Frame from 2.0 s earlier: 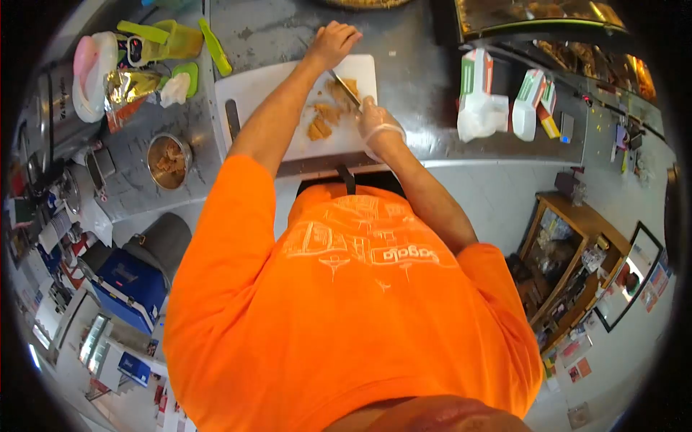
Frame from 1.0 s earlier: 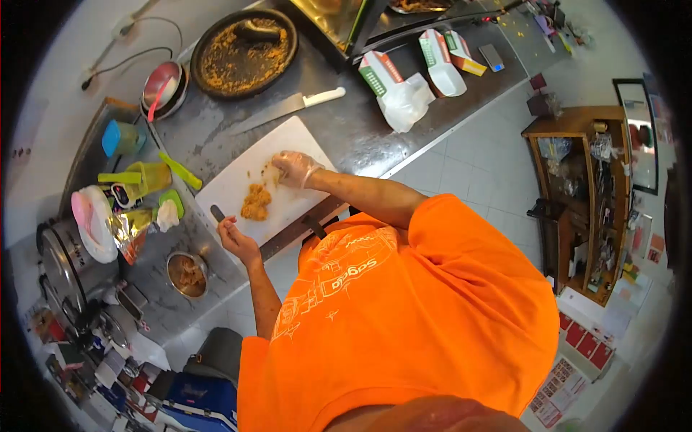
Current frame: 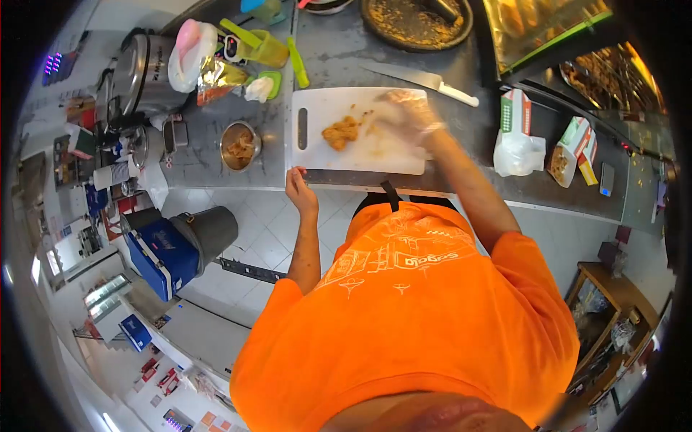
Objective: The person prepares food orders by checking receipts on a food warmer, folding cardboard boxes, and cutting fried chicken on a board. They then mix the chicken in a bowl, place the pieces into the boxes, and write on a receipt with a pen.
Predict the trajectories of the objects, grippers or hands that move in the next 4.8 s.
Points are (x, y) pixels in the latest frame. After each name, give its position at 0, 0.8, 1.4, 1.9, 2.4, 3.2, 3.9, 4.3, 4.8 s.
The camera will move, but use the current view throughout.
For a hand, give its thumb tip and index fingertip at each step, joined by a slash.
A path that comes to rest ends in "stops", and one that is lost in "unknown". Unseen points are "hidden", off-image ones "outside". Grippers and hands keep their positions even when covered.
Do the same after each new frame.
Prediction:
white-handled kitchen knife: (426, 80) (420, 80) (354, 127) (373, 134) (376, 126) (393, 113) (417, 93) stops
fried chicken fillet: (341, 133) (341, 133) (341, 133) (341, 133) (341, 133) (341, 133) (361, 124) (378, 123) (591, 161)
left hand: (294, 170)/(305, 169) (288, 149)/(296, 149) (313, 144)/(307, 143) (380, 101)/(376, 99) (388, 88)/(385, 88) (401, 75)/(401, 74) (294, 153)/(295, 153) (306, 150)/(309, 149) (401, 142)/(399, 143)
right hand: (379, 122)/(379, 99) (438, 79)/(440, 77) (369, 145)/(374, 148) (389, 157)/(394, 153) (394, 155)/(393, 146) (403, 129)/(411, 139) (356, 131)/(375, 117) (371, 122)/(375, 120) (594, 152)/(593, 159)

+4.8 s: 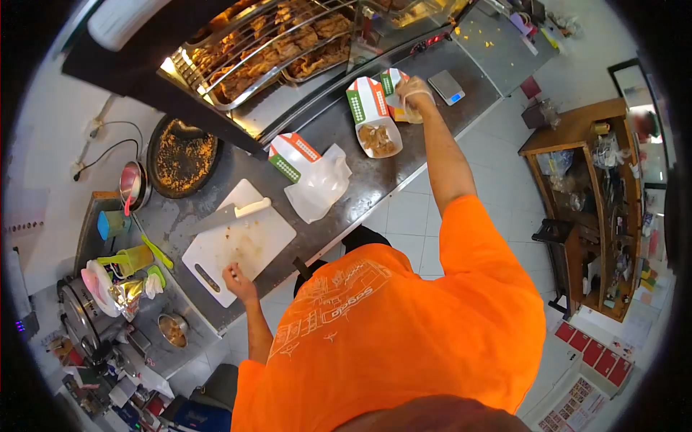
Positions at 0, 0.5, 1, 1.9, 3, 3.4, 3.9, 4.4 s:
white-handled kitchen knife: (225, 216) (225, 216) (223, 213) (160, 253) (191, 179) (202, 157) (190, 156) (185, 157)
white cutting board: (239, 242) (239, 242) (233, 250) (159, 221) (179, 223) (188, 228) (133, 260) (179, 113)
fried chicken fillet: (402, 99) (404, 111) (406, 121) stops
left hand: (234, 266)/(237, 266) (221, 291)/(211, 294) (210, 296)/(203, 299) (147, 268)/(158, 252) (177, 279)/(189, 269) (193, 285)/(205, 277) (117, 326)/(128, 318) (151, 91)/(159, 94)
right hand: (399, 88)/(406, 93) (367, 120)/(368, 109) (244, 215)/(243, 206) (173, 261)/(178, 251) (210, 178)/(210, 175) (208, 175)/(219, 167) (195, 189)/(204, 181) (286, 236)/(300, 231)

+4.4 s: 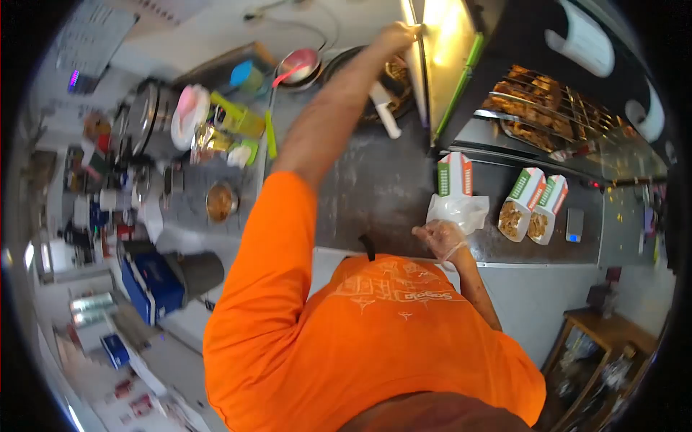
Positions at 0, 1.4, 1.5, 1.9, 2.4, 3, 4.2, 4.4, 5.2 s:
white cutting board: (416, 65) (416, 83) stops
steel mixing bowl: (221, 201) (324, 198) (340, 200) (382, 199) (375, 206) (380, 211) (419, 241) (413, 245) (403, 237)
sauced chicken pieces: (220, 203) (330, 197) (344, 197) (380, 202) (378, 203) (379, 204) (403, 226) (407, 228) (397, 220)
left hand: (417, 29)/(417, 36) (312, 220)/(317, 214) (325, 220)/(329, 213) (363, 217)/(366, 209) (356, 220)/(361, 214) (359, 224)/(364, 216) (404, 262)/(407, 255) (399, 265)/(402, 257) (387, 258)/(390, 251)
right hand: (418, 232)/(427, 237) (313, 208)/(318, 194) (333, 213)/(332, 199) (374, 218)/(367, 212) (378, 213)/(371, 197) (378, 221)/(370, 199) (412, 252)/(403, 244) (419, 241)/(407, 232) (409, 233)/(392, 222)

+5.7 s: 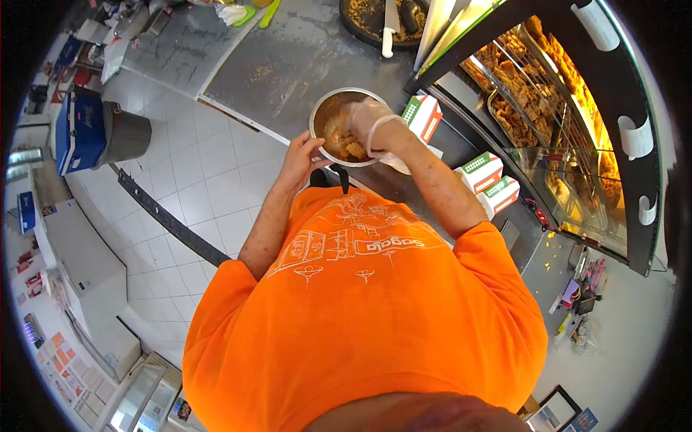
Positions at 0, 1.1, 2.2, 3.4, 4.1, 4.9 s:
steel mixing bowl: (350, 126) (361, 136) (357, 133) (351, 138) (368, 139) (360, 128)
sauced chicken pieces: (347, 138) (355, 144) (350, 136) (398, 148) (407, 150) (407, 150)
left hand: (321, 140)/(328, 135) (338, 156)/(342, 146) (334, 153)/(338, 145) (325, 151)/(328, 149) (345, 153)/(348, 149) (337, 140)/(340, 135)
right hand: (354, 134)/(342, 126) (374, 155)/(344, 140) (365, 153)/(345, 129) (398, 162)/(394, 156) (347, 152)/(347, 148) (387, 135)/(383, 130)

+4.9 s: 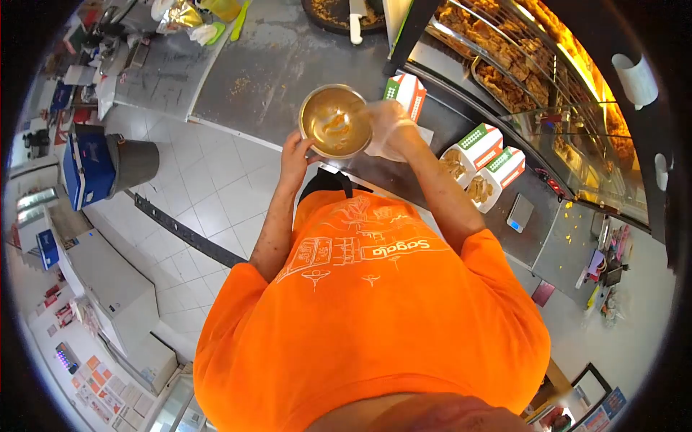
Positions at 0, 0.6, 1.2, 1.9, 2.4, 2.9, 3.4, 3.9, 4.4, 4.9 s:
steel mixing bowl: (336, 121) (330, 103) (315, 98) (270, 50) stops
left hand: (312, 138)/(315, 133) (299, 107)/(306, 103) (292, 106)/(296, 104) (292, 69)/(272, 64) (426, 142)/(404, 113) (524, 331)/(530, 331) (558, 337)/(556, 335) (560, 316)/(555, 314) (555, 312)/(552, 309) (421, 325)/(422, 315)
right hand: (368, 123)/(363, 119) (321, 120)/(314, 123) (403, 130)/(405, 127) (300, 31)/(306, 35) (408, 164)/(421, 158) (523, 339)/(527, 327) (552, 345)/(558, 346) (546, 342)/(549, 346) (515, 303)/(513, 297) (524, 233)/(530, 203)

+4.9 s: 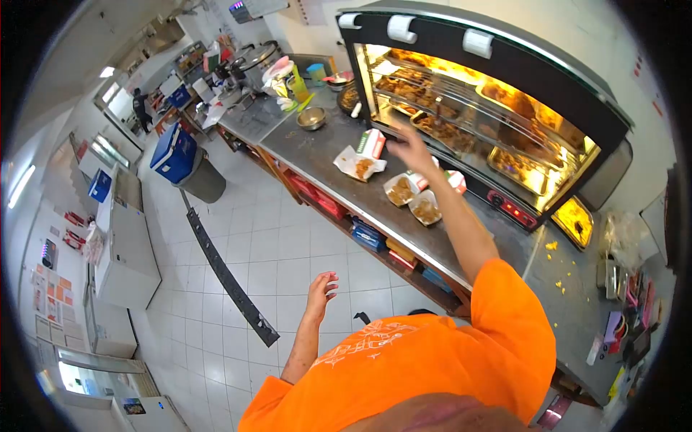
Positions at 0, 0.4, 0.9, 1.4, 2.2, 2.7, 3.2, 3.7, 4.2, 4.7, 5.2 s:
paper-lined takeaway box: (364, 156) (364, 156) (364, 156) (364, 156) (364, 156) (364, 156) (364, 156) (367, 154) (370, 158) (381, 161) (386, 166)
green and orange takeaway box: (438, 199) (438, 199) (438, 199) (438, 199) (438, 198) (444, 209) (447, 212) (441, 199) (439, 207) (439, 204) (446, 201)
white paper receipt: (349, 21) (317, 34) (288, 118) (292, 105) (338, 138) (348, 141) (346, 138) hidden hidden hidden (355, 168)
sliding glass warmer door: (519, 146) (519, 146) (500, 131) (417, 99) (392, 96) stops
left hand: (329, 276)/(336, 276) (301, 192)/(310, 193) (285, 107)/(296, 107) (292, 95)/(304, 96) (340, 127)/(350, 130) (351, 130)/(360, 135) (349, 129)/(359, 132) (352, 160)/(350, 167) (357, 164)/(355, 168) (363, 170)/(365, 173) (356, 154)/(357, 155)
right hand: (389, 146)/(389, 130) (320, 43)/(319, 41) (430, 100)/(448, 107) (373, 89)/(384, 94) (445, 188)/(444, 192) (439, 224)/(439, 226) (436, 225)/(444, 231) (406, 202)/(414, 205) (443, 223)/(446, 230) (451, 207)/(452, 212) (490, 240)/(485, 244)

